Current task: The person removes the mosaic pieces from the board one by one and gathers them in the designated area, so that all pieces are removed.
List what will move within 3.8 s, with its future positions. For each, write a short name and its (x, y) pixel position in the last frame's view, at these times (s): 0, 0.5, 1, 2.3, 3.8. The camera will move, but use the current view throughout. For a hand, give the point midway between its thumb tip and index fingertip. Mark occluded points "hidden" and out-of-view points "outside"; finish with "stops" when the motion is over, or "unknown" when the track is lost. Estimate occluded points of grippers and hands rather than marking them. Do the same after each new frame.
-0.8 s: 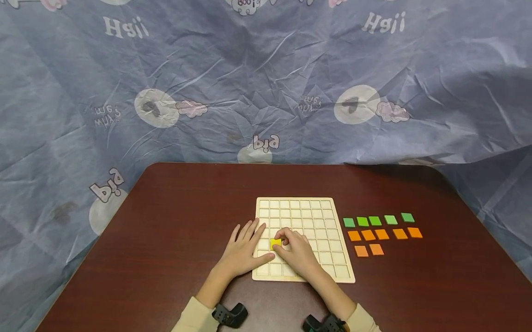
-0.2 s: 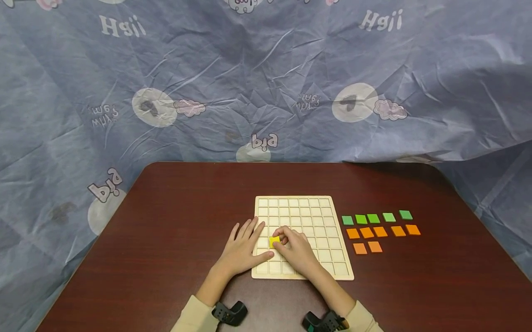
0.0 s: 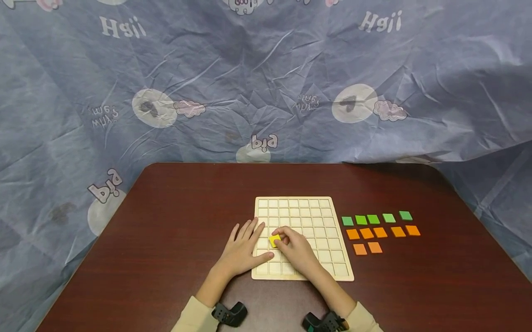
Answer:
yellow square mosaic tile: (275, 241) (291, 234) (326, 234) (392, 243) (389, 244)
right hand: (279, 239) (295, 233) (330, 232) (396, 240) (399, 230)

